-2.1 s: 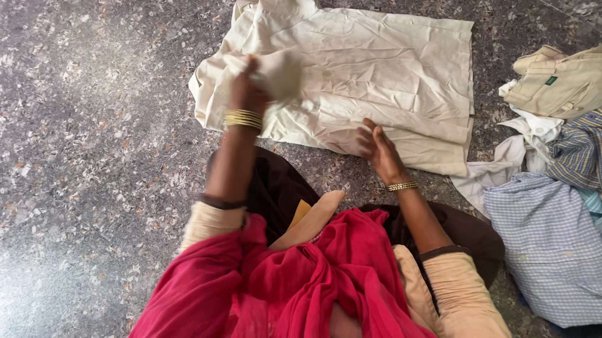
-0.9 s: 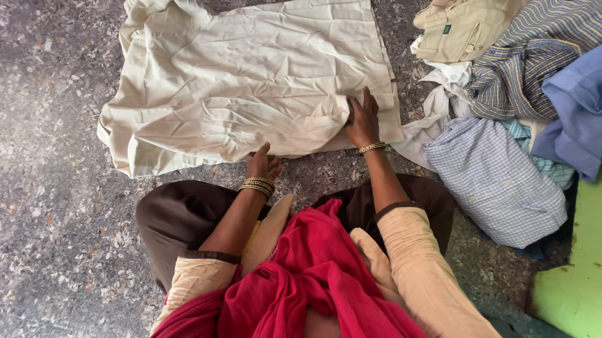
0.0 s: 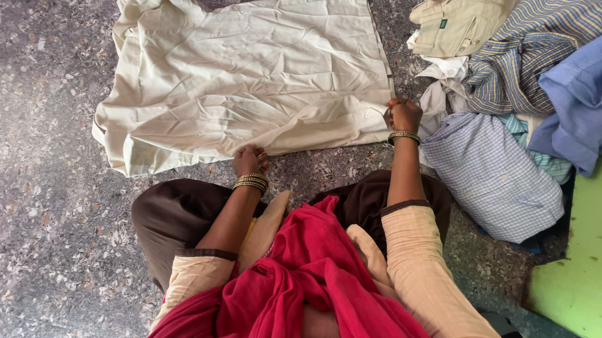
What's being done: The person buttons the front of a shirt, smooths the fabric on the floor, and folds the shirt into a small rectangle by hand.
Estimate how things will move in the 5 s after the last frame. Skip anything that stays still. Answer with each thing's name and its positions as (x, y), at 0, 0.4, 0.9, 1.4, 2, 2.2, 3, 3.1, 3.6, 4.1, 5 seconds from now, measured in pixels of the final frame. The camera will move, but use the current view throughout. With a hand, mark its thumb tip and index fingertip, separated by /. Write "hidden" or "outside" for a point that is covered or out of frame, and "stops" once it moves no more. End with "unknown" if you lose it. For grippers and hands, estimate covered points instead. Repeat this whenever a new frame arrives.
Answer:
cream button-up shirt: (249, 83) (247, 82) (251, 81) (247, 79) (257, 87) (256, 85) (249, 72) (250, 68) (232, 83) (246, 95) (240, 102)
left hand: (252, 145)/(252, 146) (288, 149)/(272, 125) (257, 105)/(252, 91) (231, 86)/(229, 88) (255, 113)/(220, 98) (240, 112)/(201, 103) (215, 69)/(195, 35) (223, 52)/(209, 19) (162, 1)/outside (158, 56)/(160, 54) (221, 123)/(211, 103)
right hand: (393, 110)/(392, 101) (365, 103)/(380, 94) (362, 112)/(371, 102) (377, 108)/(384, 104) (298, 134)/(308, 103) (301, 134)/(311, 102) (308, 75)/(317, 49) (305, 58)/(314, 33) outside (350, 47)/(347, 46) (272, 67)/(276, 58)

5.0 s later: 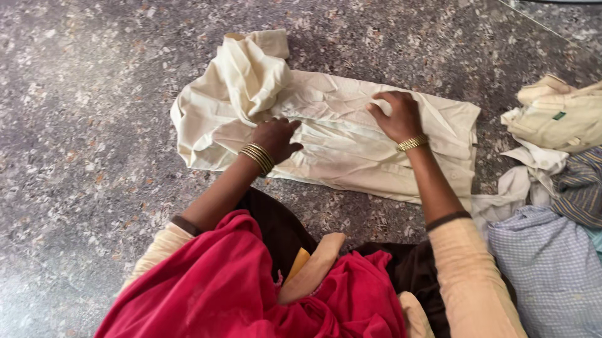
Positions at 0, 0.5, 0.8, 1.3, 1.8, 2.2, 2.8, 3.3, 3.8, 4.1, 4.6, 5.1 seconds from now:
left hand: (301, 146)/(298, 124) (303, 153)/(295, 123) (303, 152)/(296, 122) (301, 153)/(293, 119) (293, 126)/(286, 123) (274, 106)/(273, 107) (270, 118)/(270, 116) (278, 119)/(275, 113) (255, 101)/(252, 98) (282, 106)/(276, 81) (297, 123)/(284, 99) (322, 145)/(313, 115)
right hand: (369, 108)/(376, 100) (286, 56)/(284, 27) (275, 30)/(276, 33) outside (451, 138)/(453, 131) (469, 125)/(472, 123) (452, 138)/(453, 130) (427, 130)/(449, 124) (390, 120)/(402, 107) (309, 144)/(326, 110) (320, 151)/(335, 125) (458, 156)/(501, 171)

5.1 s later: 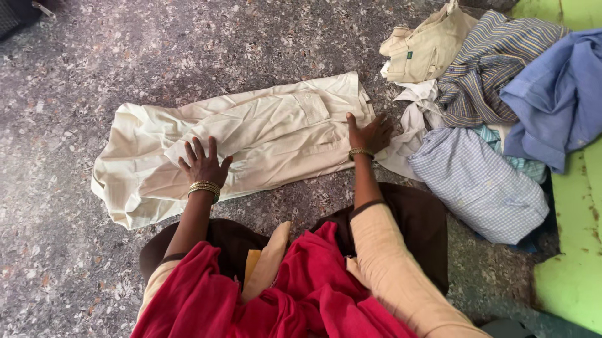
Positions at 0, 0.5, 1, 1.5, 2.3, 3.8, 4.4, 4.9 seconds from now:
cream button-up shirt: (240, 146) (231, 152) (192, 151) (175, 157) (251, 145) (262, 149) (277, 143) (287, 152)
left hand: (231, 158)/(211, 136) (292, 139)/(276, 118) (186, 97)/(222, 89) (108, 145)/(90, 151) (217, 167)/(215, 159) (241, 165)/(230, 164) (265, 152)/(241, 149) (259, 144)/(247, 147)
right hand: (349, 114)/(387, 111) (328, 124)/(355, 113) (203, 113)/(203, 99) (214, 137)/(229, 123) (306, 136)/(312, 131) (275, 179)/(284, 147) (305, 151)/(309, 129) (273, 216)/(268, 178)

